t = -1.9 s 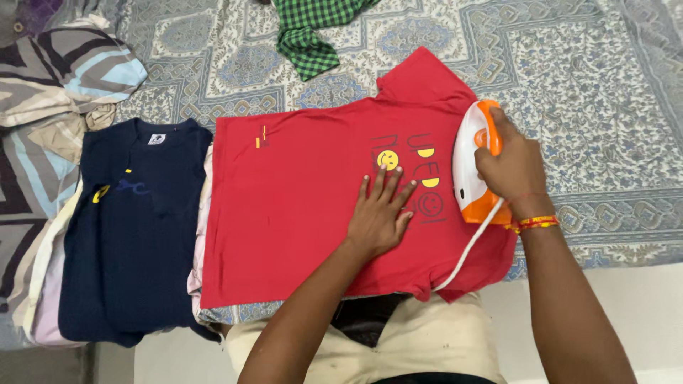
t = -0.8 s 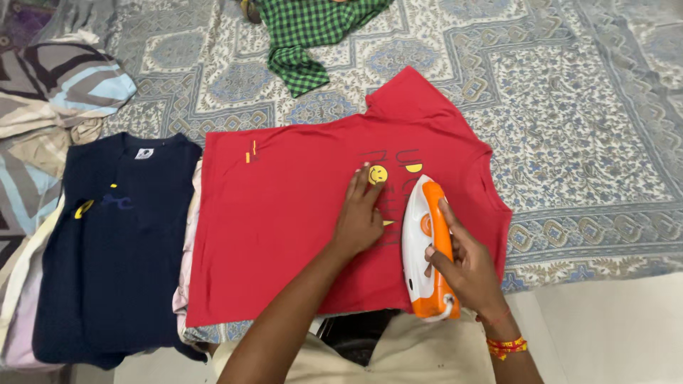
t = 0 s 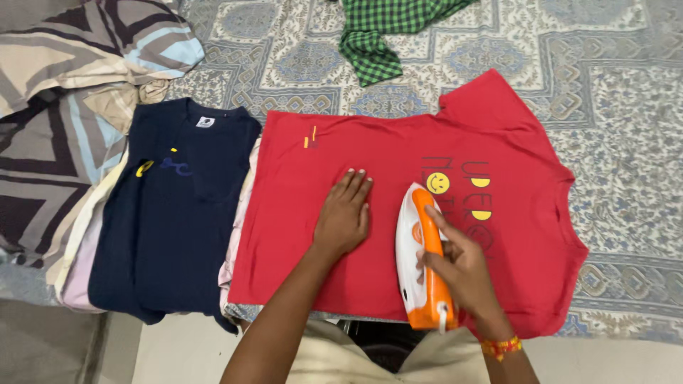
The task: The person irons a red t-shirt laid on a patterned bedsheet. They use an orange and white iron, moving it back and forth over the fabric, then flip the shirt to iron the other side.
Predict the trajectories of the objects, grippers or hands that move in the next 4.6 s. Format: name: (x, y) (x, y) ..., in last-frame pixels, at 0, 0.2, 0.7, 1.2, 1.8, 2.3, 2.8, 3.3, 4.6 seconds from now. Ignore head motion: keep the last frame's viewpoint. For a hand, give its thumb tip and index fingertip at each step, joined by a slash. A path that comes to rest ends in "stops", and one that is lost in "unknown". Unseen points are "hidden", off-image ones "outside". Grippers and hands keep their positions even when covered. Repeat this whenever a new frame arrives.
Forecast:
orange and white iron: (425, 257) (410, 186) (395, 219) (366, 255) (325, 248) (310, 262) (301, 232) (298, 199) (328, 174)
left hand: (364, 206)/(367, 179) (366, 209)/(369, 182) (356, 207)/(354, 179) (305, 219)/(300, 196) (289, 215)/(286, 192) (292, 210)/(283, 186) (271, 208)/(259, 184) (267, 207)/(254, 182) (296, 208)/(288, 187)
right hand: (425, 254)/(428, 207) (409, 178)/(420, 137) (390, 208)/(399, 168) (360, 239)/(365, 203) (316, 230)/(317, 196) (305, 235)/(301, 201) (292, 198)/(290, 163) (287, 166)/(289, 135) (328, 193)/(352, 141)

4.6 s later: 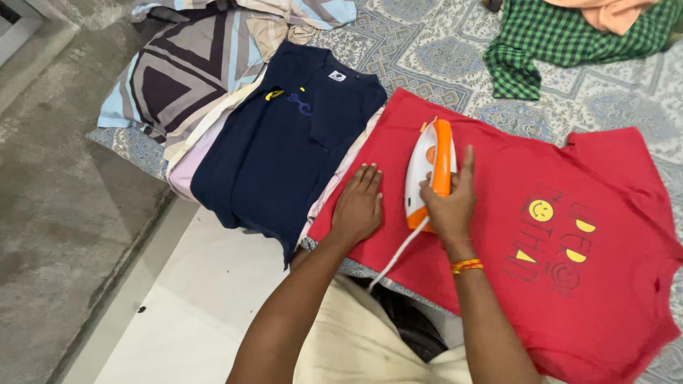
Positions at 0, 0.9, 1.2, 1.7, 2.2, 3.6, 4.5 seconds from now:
orange and white iron: (430, 175) (474, 248) (486, 235) (568, 298) (555, 311) (500, 266) (471, 229)
left hand: (378, 196)/(378, 173) (441, 223)/(440, 194) (443, 228)/(456, 200) (475, 247)/(484, 213) (529, 261)/(525, 219) (439, 228)/(454, 210) (425, 216)/(431, 190)
right hand: (423, 193)/(468, 151) (474, 267)/(495, 221) (484, 247)/(517, 210) (569, 312)/(617, 277) (553, 330)/(601, 294) (500, 284)/(528, 243) (474, 241)/(495, 199)

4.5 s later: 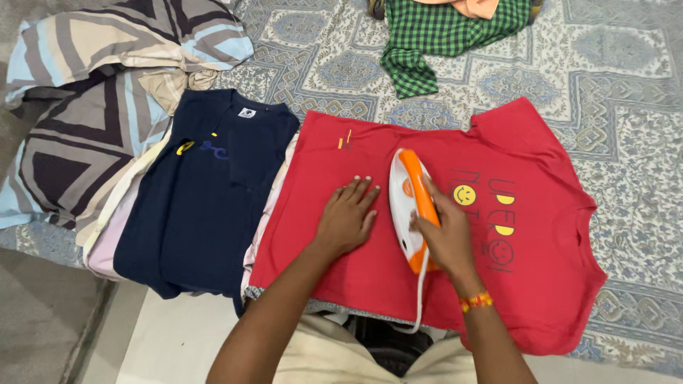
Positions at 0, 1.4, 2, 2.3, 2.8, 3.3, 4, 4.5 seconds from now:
orange and white iron: (413, 211) (374, 248) (350, 235) (330, 171) (343, 216) (359, 183) (372, 223) (461, 238)
left hand: (372, 210)/(372, 184) (325, 224)/(327, 202) (320, 217)/(316, 196) (317, 214)/(311, 192) (315, 217)/(315, 193) (318, 217)/(317, 193) (321, 225)/(323, 195) (380, 230)/(385, 209)
right hand: (418, 221)/(426, 179) (374, 252)/(386, 204) (354, 215)/(352, 188) (331, 150)/(332, 122) (347, 196)/(350, 169) (360, 164)/(364, 137) (377, 205)/(379, 174) (474, 226)/(484, 193)

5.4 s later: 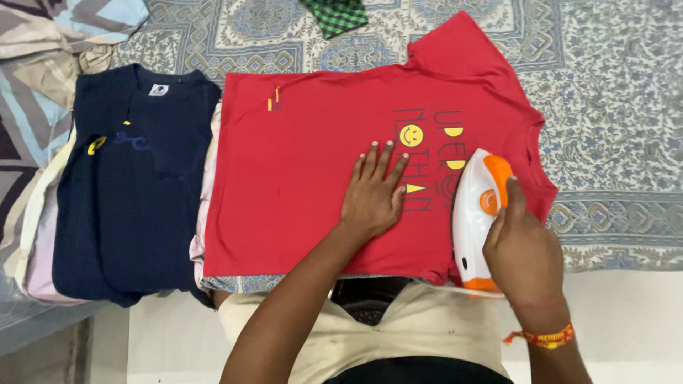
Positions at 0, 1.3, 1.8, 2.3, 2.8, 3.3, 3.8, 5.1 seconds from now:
orange and white iron: (481, 221) (505, 210) (475, 212) (461, 139) (421, 142) (385, 174) (370, 217) (295, 212)
left hand: (402, 188)/(402, 153) (448, 187)/(447, 153) (437, 190)/(442, 149) (373, 178)/(364, 144) (364, 177)/(353, 144) (310, 186)/(306, 155) (303, 185)/(301, 157) (265, 179)/(246, 156)
right hand: (501, 210)/(516, 177) (508, 229)/(540, 187) (486, 227)/(506, 189) (465, 150)/(482, 113) (424, 151)/(446, 111) (386, 183)/(403, 143) (374, 221)/(389, 180) (294, 215)/(304, 178)

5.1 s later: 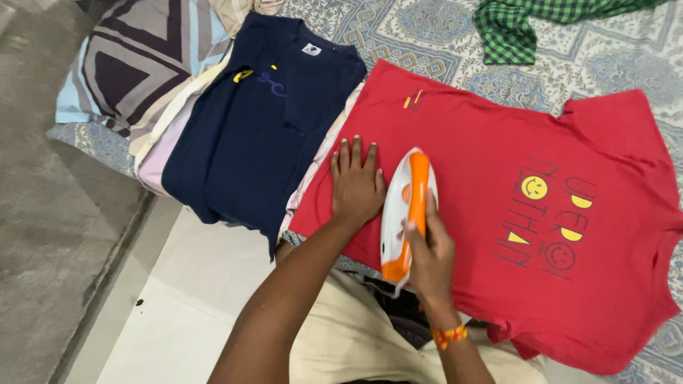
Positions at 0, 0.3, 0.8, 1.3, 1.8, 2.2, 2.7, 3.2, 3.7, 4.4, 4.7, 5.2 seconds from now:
orange and white iron: (408, 218) (410, 167) (385, 148) (397, 173) (488, 222) (515, 264) (550, 264) (605, 266) (627, 248) (602, 177) (567, 244) (568, 186)
left hand: (380, 172)/(371, 143) (365, 179)/(368, 152) (360, 179)/(361, 150) (359, 180)/(372, 153) (397, 172)/(401, 160) (472, 210)/(479, 182) (468, 209)/(476, 180) (522, 228)/(530, 196) (526, 226)/(535, 196) (519, 205)/(529, 175) (522, 205)/(526, 174) (505, 194)/(518, 163)
right hand: (408, 221)/(428, 189) (408, 167)/(425, 136) (387, 140)/(401, 109) (405, 163)/(419, 132) (507, 214)/(527, 185) (533, 263)/(558, 234) (564, 268)/(598, 239) (629, 266)/(668, 241) (652, 240)/outside (616, 175)/(658, 142) (575, 235)/(619, 203) (574, 181)/(607, 142)

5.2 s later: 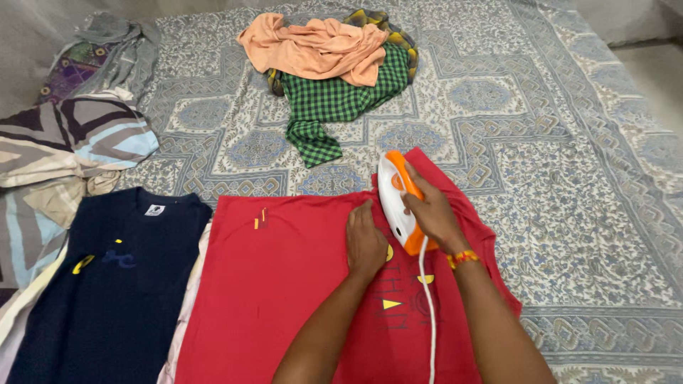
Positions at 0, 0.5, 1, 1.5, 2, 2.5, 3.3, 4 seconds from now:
orange and white iron: (402, 203) (406, 232) (468, 244) (453, 252) (397, 320) (358, 338) (334, 274) (308, 255)
left hand: (373, 227)/(369, 200) (369, 228)/(366, 202) (394, 240)/(391, 215) (397, 272)/(391, 240) (345, 285)/(339, 252) (329, 279)/(314, 251) (285, 280)/(275, 257) (260, 303)/(256, 280)
right hand: (402, 198)/(408, 165) (409, 230)/(411, 197) (475, 243)/(487, 214) (452, 248)/(469, 213) (397, 319)/(409, 272) (362, 331)/(362, 284) (333, 258)/(338, 227) (305, 238)/(308, 202)

